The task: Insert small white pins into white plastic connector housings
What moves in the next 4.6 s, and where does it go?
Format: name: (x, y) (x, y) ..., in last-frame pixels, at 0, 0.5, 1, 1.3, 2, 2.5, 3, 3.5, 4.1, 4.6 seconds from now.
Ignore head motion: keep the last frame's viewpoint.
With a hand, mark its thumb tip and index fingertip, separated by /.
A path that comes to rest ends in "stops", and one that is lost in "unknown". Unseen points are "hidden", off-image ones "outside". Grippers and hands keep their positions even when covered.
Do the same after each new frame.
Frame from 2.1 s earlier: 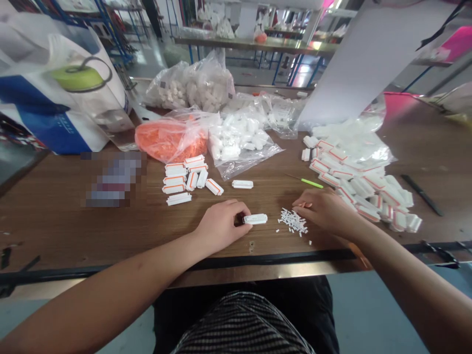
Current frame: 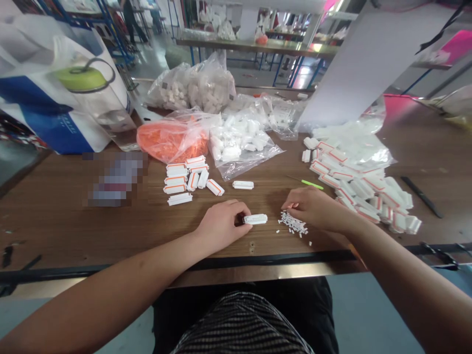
right hand: (290, 206)/(285, 211) (289, 207)/(290, 213) (289, 207)/(288, 213) (289, 205)/(288, 211) (271, 208)/(274, 213) (262, 214)/(264, 220) (263, 218)/(261, 222) (285, 204)/(284, 208) (287, 204)/(286, 209) (268, 209)/(270, 216)

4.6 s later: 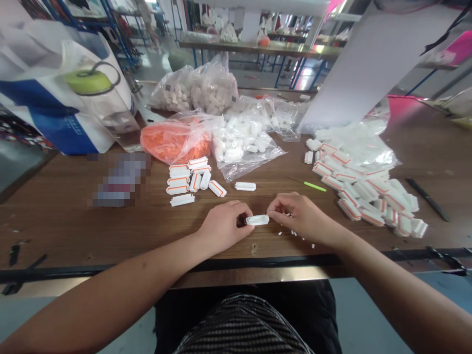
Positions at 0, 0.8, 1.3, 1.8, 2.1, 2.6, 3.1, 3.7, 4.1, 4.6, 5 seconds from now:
right hand: (271, 211)/(272, 218) (267, 222)/(268, 227) (306, 205)/(304, 212) (309, 220)/(308, 226) (312, 213)/(313, 220) (314, 207)/(310, 212) (286, 210)/(285, 215) (266, 214)/(267, 222) (269, 219)/(266, 224) (311, 212)/(311, 221) (310, 220)/(309, 226)

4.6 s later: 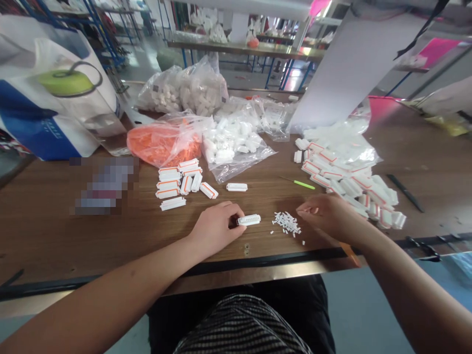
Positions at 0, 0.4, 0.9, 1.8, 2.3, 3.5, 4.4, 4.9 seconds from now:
right hand: (301, 211)/(301, 219) (300, 218)/(300, 224) (301, 219)/(299, 223) (306, 217)/(308, 225) (306, 218)/(306, 226) (251, 216)/(253, 224) (253, 216)/(257, 226) (257, 219)/(255, 225)

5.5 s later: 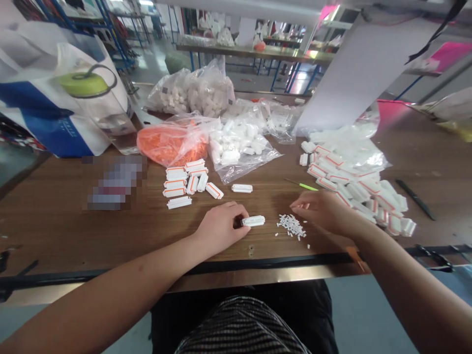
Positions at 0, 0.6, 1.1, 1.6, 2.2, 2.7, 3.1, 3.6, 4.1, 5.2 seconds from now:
left hand: (246, 227)/(247, 223) (246, 225)/(245, 223) (246, 225)/(246, 223) (247, 226)/(246, 223) (246, 226)/(246, 223) (246, 229)/(246, 225) (246, 228)/(246, 223) (247, 227)/(247, 223) (246, 227)/(248, 223) (250, 219)/(242, 215)
right hand: (294, 207)/(291, 213) (300, 208)/(295, 214) (296, 209)/(296, 215) (294, 210)/(294, 215) (297, 205)/(295, 212) (292, 206)/(293, 215) (288, 208)/(287, 212) (258, 217)/(260, 225) (262, 219)/(257, 222) (257, 222)/(259, 222)

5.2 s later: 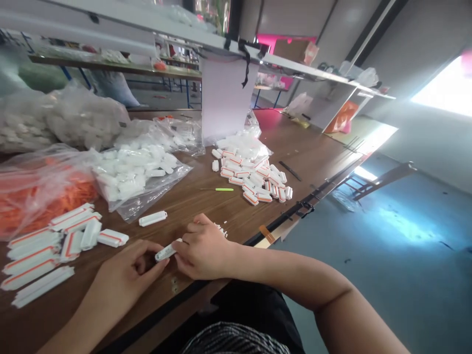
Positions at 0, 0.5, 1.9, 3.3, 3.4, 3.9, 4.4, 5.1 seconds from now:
white plastic connector housing: (168, 251) (170, 252) (171, 256) (171, 258) (171, 258) (170, 259) stops
left hand: (167, 258)/(161, 256) (166, 260)/(162, 257) (174, 266)/(169, 250) (173, 262)/(174, 255) stops
right hand: (174, 258)/(181, 255) (230, 218)/(228, 223) (190, 236)/(192, 241) (184, 238)/(180, 243) (183, 244)/(180, 246) (178, 251)/(176, 256) (176, 252)/(174, 259) (175, 254)/(174, 259)

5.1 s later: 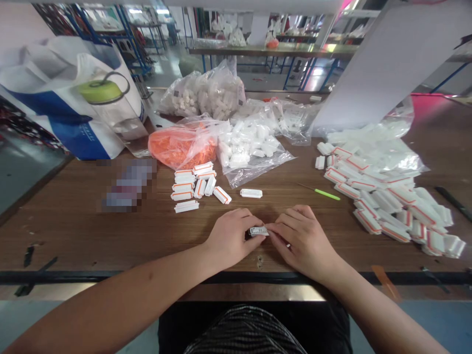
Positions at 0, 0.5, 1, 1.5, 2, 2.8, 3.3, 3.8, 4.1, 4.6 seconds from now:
right hand: (271, 229)/(265, 232) (276, 228)/(270, 228) (273, 229)/(269, 233) (270, 227)/(269, 236) (269, 226)/(272, 237) (328, 256)/(321, 258) outside unknown

